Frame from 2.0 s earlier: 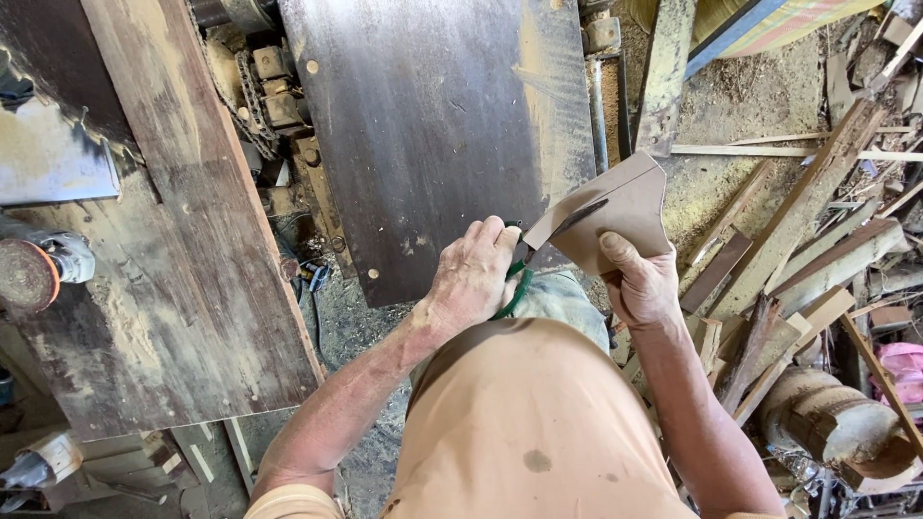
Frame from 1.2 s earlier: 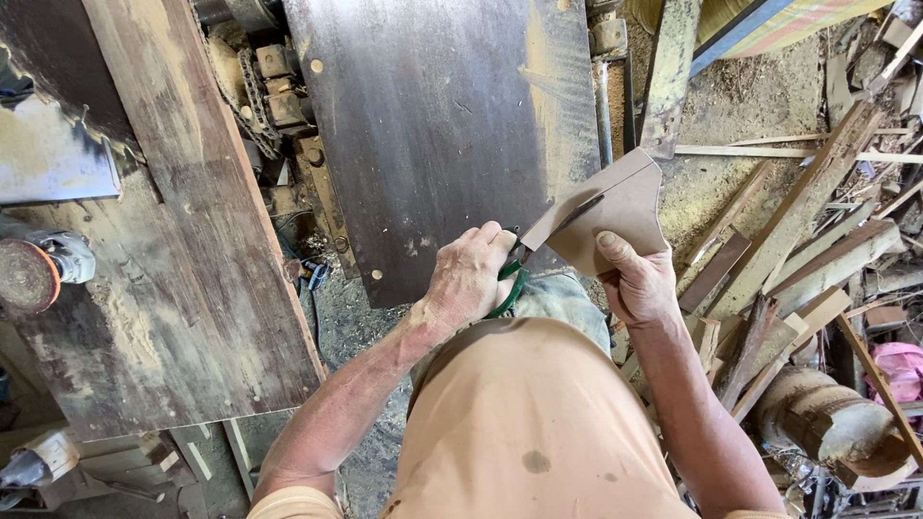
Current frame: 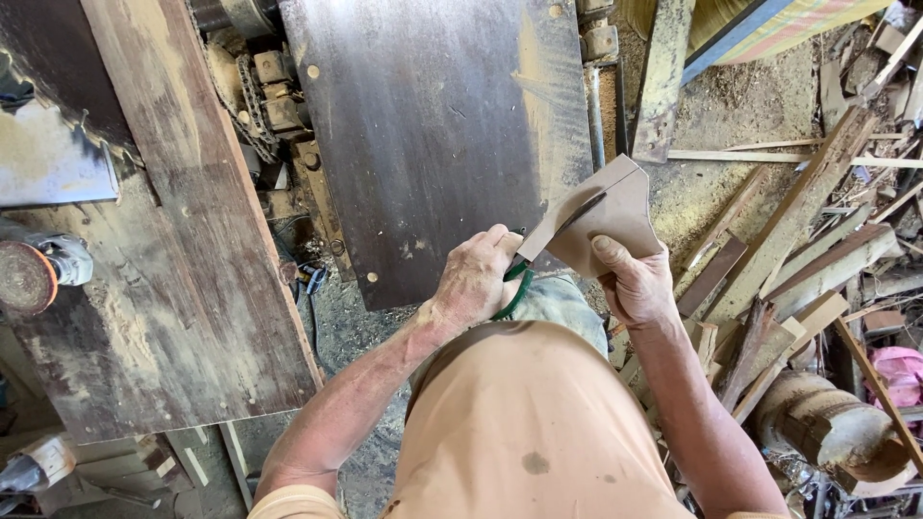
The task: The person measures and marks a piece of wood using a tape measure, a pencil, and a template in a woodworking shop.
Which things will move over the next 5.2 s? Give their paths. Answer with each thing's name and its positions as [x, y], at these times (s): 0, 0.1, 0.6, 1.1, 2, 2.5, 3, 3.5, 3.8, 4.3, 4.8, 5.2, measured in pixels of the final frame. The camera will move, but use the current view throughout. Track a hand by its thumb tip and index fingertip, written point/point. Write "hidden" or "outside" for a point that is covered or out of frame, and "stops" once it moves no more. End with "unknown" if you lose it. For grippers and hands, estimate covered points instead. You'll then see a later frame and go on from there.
green-handled scissors: [525, 254] [526, 253] [530, 250] [529, 248] [543, 238] [546, 233] [549, 233] [552, 232] [556, 230] [560, 229] [569, 227] [571, 224]
left hand: [516, 279]/[516, 256] [519, 278]/[518, 256] [525, 279]/[526, 248] [519, 274]/[519, 248] [532, 253]/[525, 236] [528, 247]/[529, 224] [532, 237]/[533, 229] [530, 239]/[532, 235] [536, 234]/[539, 229] [545, 231]/[542, 226] [554, 225]/[549, 221] [554, 228]/[556, 220]

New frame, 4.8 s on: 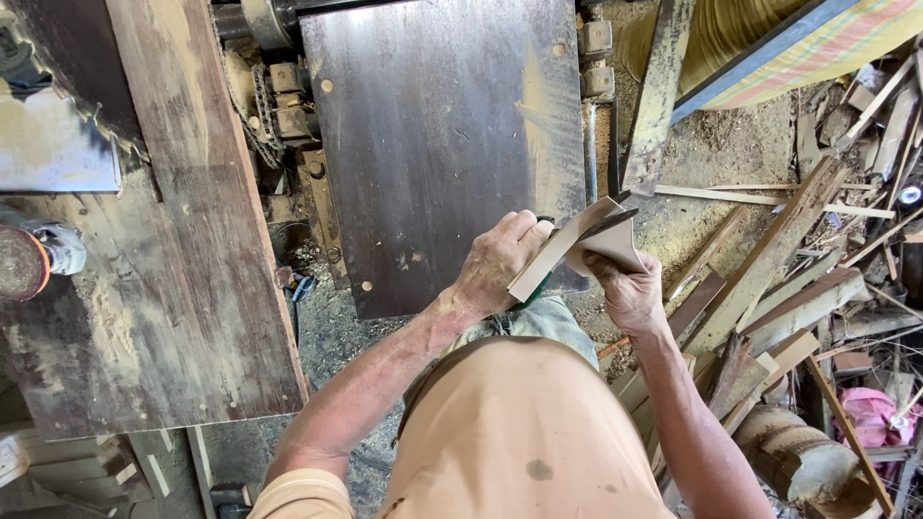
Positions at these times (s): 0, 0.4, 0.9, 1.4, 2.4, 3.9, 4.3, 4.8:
green-handled scissors: [562, 249] [565, 247] [527, 257] [442, 353] outside outside outside outside
brown cardboard template: [607, 242] [604, 245] [591, 253] [600, 298] outside outside outside outside
left hand: [549, 247]/[544, 243] [549, 250]/[550, 242] [521, 276]/[522, 266] [435, 382]/[424, 367] outside outside outside outside
right hand: [584, 260]/[589, 249] [579, 263]/[585, 251] [572, 272]/[577, 258] [608, 319]/[617, 298] outside outside outside outside

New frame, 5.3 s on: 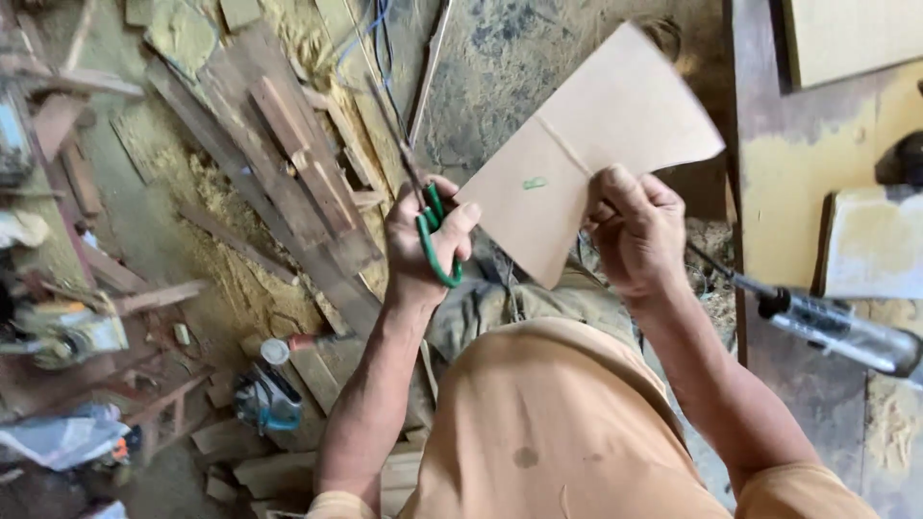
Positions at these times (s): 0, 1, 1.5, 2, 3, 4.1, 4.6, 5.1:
green-handled scissors: [423, 199] outside outside outside outside outside outside outside
brown cardboard template: [577, 156] outside outside outside outside outside outside outside
left hand: [473, 208]/[456, 200] outside outside outside outside outside outside outside
right hand: [605, 172]/[616, 203] outside outside outside outside outside outside outside

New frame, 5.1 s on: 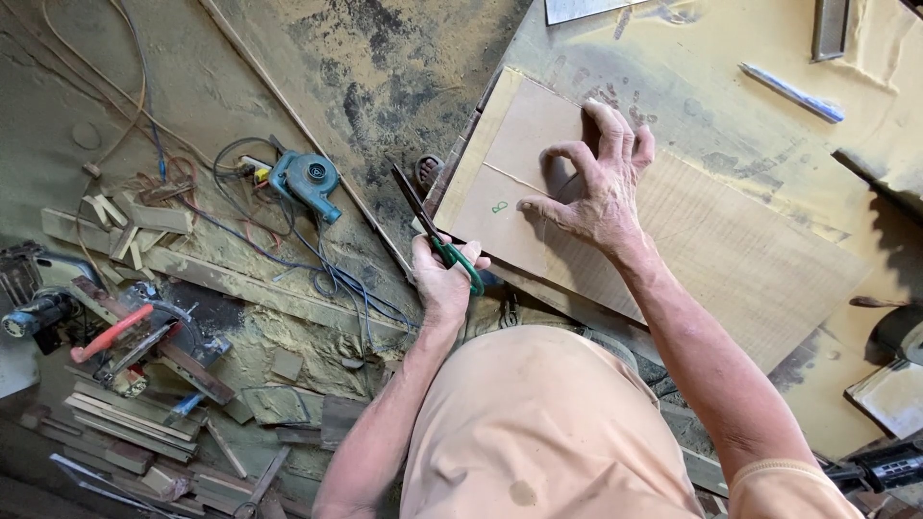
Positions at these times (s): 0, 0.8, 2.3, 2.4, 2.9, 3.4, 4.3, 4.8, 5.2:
green-handled scissors: [434, 235] [433, 228] [685, 106] stops
brown cardboard template: [516, 176] [513, 177] [518, 180] [511, 181] [527, 184] [525, 170] [428, 146] [460, 149] [412, 115]
blue and white pen: [792, 92] [792, 92] [811, 108] [801, 98] [643, 91] [591, 244] [688, 231] [509, 216] [517, 223]
left hand: [477, 244]/[452, 240] [471, 239]/[446, 242] [737, 79]/[736, 84] [768, 56]/[771, 58] [568, 115]/[582, 109] [495, 195]/[481, 149] [395, 144]/[385, 115] [431, 144]/[425, 129] [389, 112]/[381, 92]
right hand: [510, 206]/[549, 157] [519, 192]/[531, 173] [504, 247]/[523, 189] [512, 231]/[515, 178] [522, 181]/[575, 123] [539, 243]/[550, 237] [649, 204]/[658, 197] [456, 251]/[475, 197] [466, 237]/[479, 204]

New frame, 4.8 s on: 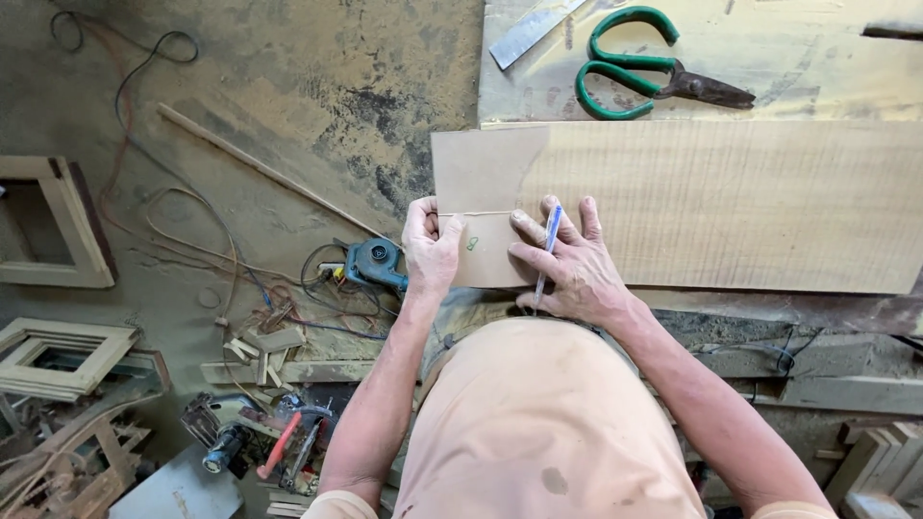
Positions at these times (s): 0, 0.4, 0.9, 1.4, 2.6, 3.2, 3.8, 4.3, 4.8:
brown cardboard template: [483, 206] [430, 201] [448, 203] [448, 201] [450, 180] [703, 30] stops
blue and white pen: [548, 252] [558, 255] [540, 255] [538, 255] [708, 245] outside outside outside outside
tape measure: outside outside outside outside outside outside [771, 279] [709, 268] [671, 271]
left hand: [456, 216]/[446, 206] [410, 210]/[397, 198] [428, 208]/[413, 194] [427, 206]/[414, 191] [427, 193]/[419, 168] [657, 99]/[634, 48] [817, 266]/[809, 242] [740, 250]/[731, 228] [685, 253]/[685, 238]
right hand: [515, 300]/[511, 247] [519, 284]/[517, 252] [507, 281]/[497, 252] [505, 280]/[499, 258] [663, 229]/[697, 198] outside outside outside outside

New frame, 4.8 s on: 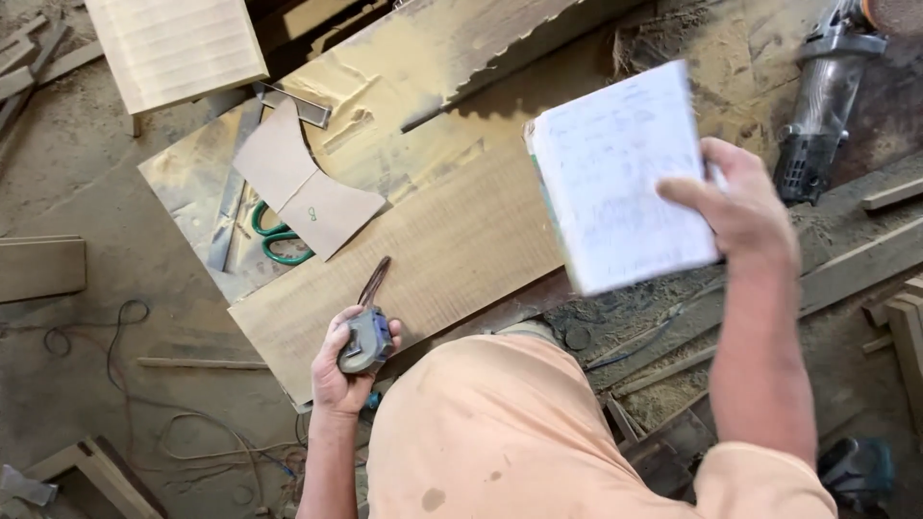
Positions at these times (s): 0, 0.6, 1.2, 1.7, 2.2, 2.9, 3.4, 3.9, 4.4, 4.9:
blue and white pen: [714, 173] [456, 284] [536, 213] [423, 300] [586, 210] [577, 202] [582, 201] [420, 309] [379, 325] [383, 307]
tape measure: [363, 340] [404, 316] [355, 368] [403, 335] [287, 386] [280, 384] [243, 400] [230, 401] [216, 410] [211, 410]
white notebook: [625, 179] [606, 163] stops
left hand: [346, 330]/[356, 314] [376, 306]/[387, 288] [360, 365]/[358, 361] [400, 345]/[394, 321] [273, 396]/[283, 390] [277, 378]/[278, 381] [262, 377]/[254, 387] [259, 371]/[264, 366] [251, 372]/[264, 367] [250, 372]/[263, 372]
right hand: [662, 184]/[672, 149] [418, 322]/[417, 292] [494, 247]/[510, 237] [409, 344]/[432, 324] [546, 218]/[565, 220] [532, 201]/[552, 213] [540, 203]/[555, 211] [397, 306]/[390, 291] [358, 322]/[353, 318] [360, 305]/[357, 317]

